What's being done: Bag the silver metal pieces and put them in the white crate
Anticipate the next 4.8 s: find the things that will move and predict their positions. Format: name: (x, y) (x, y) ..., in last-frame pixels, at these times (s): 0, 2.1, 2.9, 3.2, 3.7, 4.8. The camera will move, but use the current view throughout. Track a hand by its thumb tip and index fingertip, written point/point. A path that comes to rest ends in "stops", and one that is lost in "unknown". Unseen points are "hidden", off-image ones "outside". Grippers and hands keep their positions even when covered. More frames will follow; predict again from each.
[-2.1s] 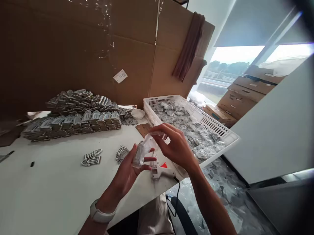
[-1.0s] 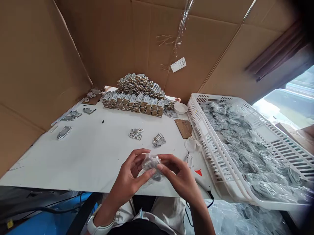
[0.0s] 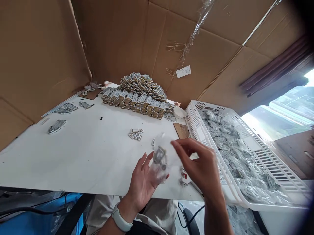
bunch of silver metal pieces: (160, 159) (130, 143) (123, 148) stops
clear plastic bag: hidden (247, 185) (163, 163) (168, 167) (151, 166) (155, 165)
bunch of silver metal pieces: hidden (246, 186) (167, 160) (171, 167) (165, 167) (174, 168)
left hand: (148, 153)/(156, 151) (139, 140)/(135, 134) (167, 165)/(159, 159) (166, 170)/(165, 161) (148, 159)/(141, 152) (138, 167)/(137, 157)
right hand: (171, 146)/(169, 150) (247, 185)/(244, 179) (167, 163)/(162, 160) (160, 169)/(158, 154) (166, 164)/(160, 161) (174, 161)/(164, 162)

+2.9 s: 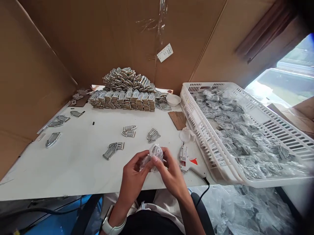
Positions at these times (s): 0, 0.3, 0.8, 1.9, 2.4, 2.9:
clear plastic bag: (153, 157) (158, 160) (139, 162) (145, 161) (146, 159) (144, 162)
bunch of silver metal pieces: (156, 153) (160, 160) (156, 160) (165, 160) (163, 160) (161, 162)
left hand: (155, 159)/(150, 153) (153, 164)/(154, 155) (133, 157)/(128, 150) (119, 167)/(119, 157) (128, 169)/(128, 164) (133, 167)/(123, 152)
right hand: (154, 157)/(153, 154) (147, 164)/(150, 148) (156, 157)/(152, 155) (162, 153)/(157, 155) (163, 152)/(158, 155) (164, 153)/(155, 153)

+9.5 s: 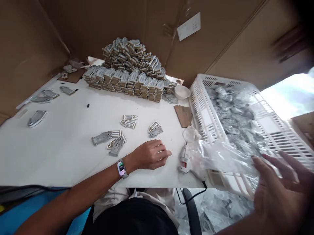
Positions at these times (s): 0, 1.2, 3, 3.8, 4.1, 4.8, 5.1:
clear plastic bag: (221, 157) (199, 159) hidden (192, 149) (191, 144) (192, 153) (184, 149)
left hand: (166, 156)/(170, 155) (159, 149)/(165, 150) (156, 145)/(163, 142) (163, 149)/(168, 142) (164, 152)/(169, 143) (182, 175)/(184, 154) (178, 172)/(178, 168)
right hand: (251, 156)/(275, 157) (237, 160)/(246, 159) unknown

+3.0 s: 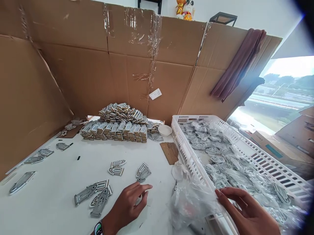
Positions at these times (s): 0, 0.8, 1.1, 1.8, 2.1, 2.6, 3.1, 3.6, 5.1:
clear plastic bag: hidden (187, 192) (185, 185) (186, 198) (177, 193) (194, 190) hidden hidden hidden
clear plastic bag: hidden hidden hidden hidden hidden hidden hidden (211, 151) (148, 158)
bunch of silver metal pieces: hidden hidden hidden hidden hidden hidden hidden (211, 153) (149, 161)
left hand: (145, 194)/(152, 189) (151, 198)/(156, 187) (153, 202)/(157, 189) (171, 232)/(171, 201) (165, 227)/(167, 222) outside/(165, 213) (162, 205)/(164, 187) (162, 180)/(167, 171) (148, 164)/(147, 159)

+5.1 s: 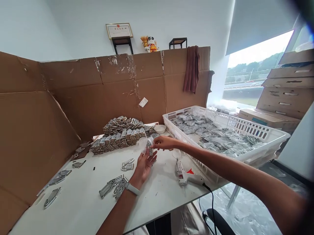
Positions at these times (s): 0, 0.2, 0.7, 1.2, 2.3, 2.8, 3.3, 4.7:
clear plastic bag: (149, 145) (147, 143) (155, 148) (158, 137) (308, 201) hidden hidden hidden
bunch of silver metal pieces: (150, 147) (151, 142) (158, 144) (156, 158) (152, 160) (147, 158) (147, 155) hidden
left hand: (149, 149)/(149, 148) (146, 148)/(150, 148) (146, 147)/(157, 148) (156, 152)/(155, 152) (151, 155)/(152, 155) (146, 156)/(147, 155) (146, 155)/(146, 154) (155, 153)/(153, 150)
right hand: (148, 148)/(155, 149) (150, 140)/(154, 141) (154, 134)/(157, 138) (155, 123)/(158, 126) (217, 138)/(213, 135) (204, 143)/(205, 142) unknown

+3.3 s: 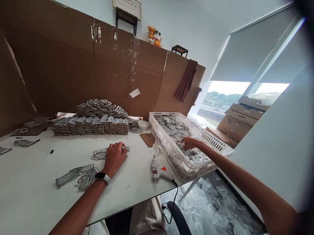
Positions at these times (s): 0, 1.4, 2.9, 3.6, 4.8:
clear plastic bag: hidden (136, 147) (138, 148) (139, 147) (141, 135)
bunch of silver metal pieces: hidden (140, 150) (140, 153) (141, 152) (145, 130)
left hand: (125, 148)/(125, 148) (137, 147)/(134, 144) (139, 147)/(135, 144) (136, 146)/(131, 148) (133, 147)/(131, 144)

